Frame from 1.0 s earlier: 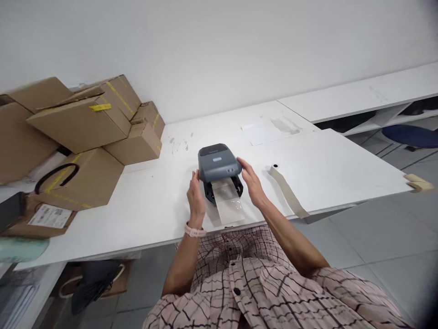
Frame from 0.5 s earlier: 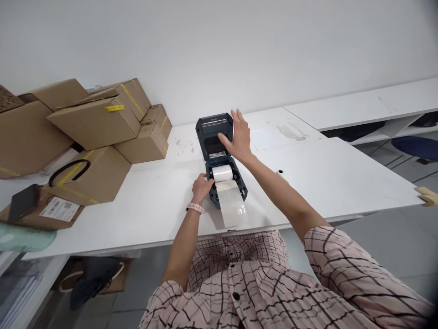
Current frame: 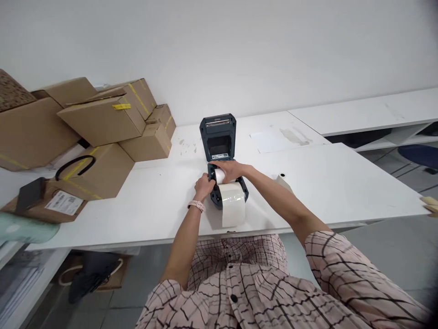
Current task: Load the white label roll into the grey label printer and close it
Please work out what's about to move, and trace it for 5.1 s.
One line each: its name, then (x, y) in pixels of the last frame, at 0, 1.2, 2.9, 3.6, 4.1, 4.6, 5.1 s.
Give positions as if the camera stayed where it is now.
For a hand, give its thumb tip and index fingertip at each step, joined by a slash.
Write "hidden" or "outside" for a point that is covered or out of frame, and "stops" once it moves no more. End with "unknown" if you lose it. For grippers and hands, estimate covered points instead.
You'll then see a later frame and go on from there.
grey label printer: (223, 167) (223, 168) (223, 166) (224, 168) (226, 179) stops
large white label roll: (223, 175) (253, 168) stops
small white paper roll with black core: (281, 177) hidden (225, 179) stops
left hand: (211, 182)/(210, 179) (211, 181)/(211, 178) (218, 179)/(211, 176) (229, 199)/(214, 187) unknown

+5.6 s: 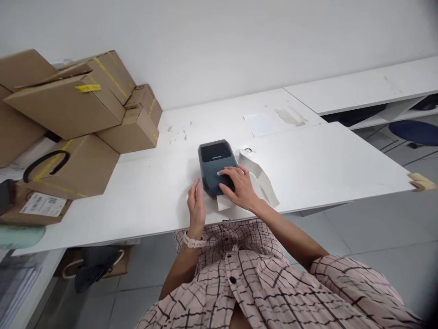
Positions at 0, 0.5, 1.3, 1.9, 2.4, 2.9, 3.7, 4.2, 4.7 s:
grey label printer: (218, 169) (218, 169) (215, 156) stops
large white label roll: (247, 155) (247, 155) (247, 155) (247, 155) (247, 155) (234, 159) (217, 164) stops
small white paper roll with black core: (217, 169) (217, 169) (216, 169) (295, 160) (272, 166) stops
left hand: (199, 188)/(200, 180) (200, 163)/(197, 157) (203, 171)/(200, 160) (203, 170)/(198, 162) (202, 170)/(195, 160) (202, 170)/(195, 161) (202, 170)/(196, 162) (213, 179)/(205, 169) (214, 178)/(203, 169)
right hand: (223, 185)/(220, 173) (232, 128)/(233, 103) (217, 172)/(209, 171) (296, 164)/(290, 156) (266, 158)/(255, 143) unknown

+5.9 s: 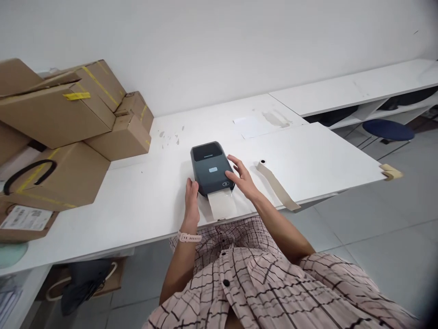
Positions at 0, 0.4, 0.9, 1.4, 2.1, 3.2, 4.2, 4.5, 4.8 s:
grey label printer: (211, 169) (212, 169) (212, 169) (210, 169) (212, 168) (208, 156) stops
large white label roll: hidden hidden hidden hidden hidden (209, 166) (238, 154) stops
small white paper roll with black core: (261, 164) (261, 164) (261, 164) (261, 164) (261, 164) (261, 164) (261, 164) (236, 165) (210, 166)
right hand: (226, 169)/(225, 157) (226, 175)/(228, 162) (227, 174)/(228, 163) (214, 182)/(207, 173) (235, 179)/(233, 166) (211, 174)/(197, 159) (266, 163)/(257, 157) unknown

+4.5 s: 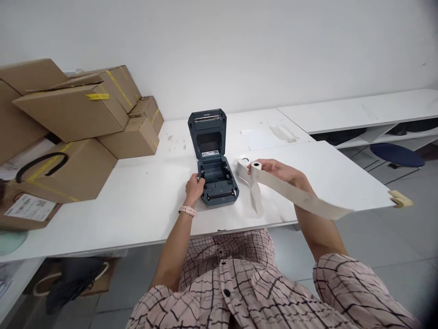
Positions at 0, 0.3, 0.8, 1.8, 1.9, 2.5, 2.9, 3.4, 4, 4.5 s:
grey label printer: (214, 164) (214, 164) (213, 163) (213, 164) (213, 164) (217, 177) (217, 177) (216, 178) (216, 177) (217, 173)
small white paper roll with black core: (240, 175) (214, 173) stops
left hand: (201, 179)/(202, 176) (202, 179)/(202, 176) (207, 177)/(201, 174) (220, 198)/(204, 185) (221, 200)/(204, 186) (208, 184)/(202, 177) (212, 188)/(205, 179) (227, 210)/(221, 219) (198, 193)/(197, 187) (199, 168)/(195, 162)

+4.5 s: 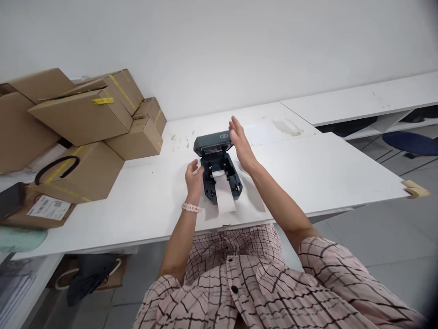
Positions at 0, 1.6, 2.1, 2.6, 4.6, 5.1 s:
grey label printer: (219, 169) (215, 161) (216, 161) (217, 161) (220, 171) (220, 173)
large white label roll: (247, 160) (247, 160) (247, 160) (242, 150) (217, 169) (217, 169)
small white paper roll with black core: (218, 174) (292, 176) (267, 175) stops
left hand: (202, 166)/(198, 160) (207, 176)/(197, 163) unknown
right hand: (231, 132)/(232, 114) (299, 178)/(293, 173) (271, 166)/(261, 152) (240, 153)/(233, 148) (235, 147)/(223, 144) (232, 181)/(239, 171)

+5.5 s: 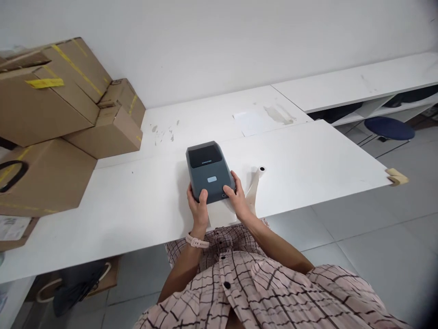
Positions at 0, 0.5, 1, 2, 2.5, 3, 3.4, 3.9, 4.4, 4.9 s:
grey label printer: (210, 173) (210, 173) (209, 176) (210, 173) (205, 160) stops
large white label roll: (206, 168) (206, 168) (206, 168) (206, 168) (206, 168) (206, 167) (224, 151) (240, 153) stops
small white paper roll with black core: (261, 171) (261, 171) (261, 171) (261, 171) (261, 171) (261, 171) (261, 171) (261, 171) (261, 171) (205, 171)
left hand: (204, 188)/(193, 179) (209, 208)/(206, 210) (205, 211)/(206, 219) (181, 182)/(183, 168) (195, 176)/(189, 168) (195, 176)/(195, 173) (195, 176)/(195, 172) (193, 176)/(195, 173) (194, 176)/(195, 170) (197, 175)/(195, 168)
right hand: (224, 185)/(231, 170) (225, 184)/(232, 169) (215, 190)/(210, 172) (234, 175)/(231, 154) (198, 99)/(204, 77) (209, 176)/(194, 158) (228, 164)/(210, 134) (242, 159)/(239, 136) (255, 180)/(242, 171) (206, 176)/(197, 170)

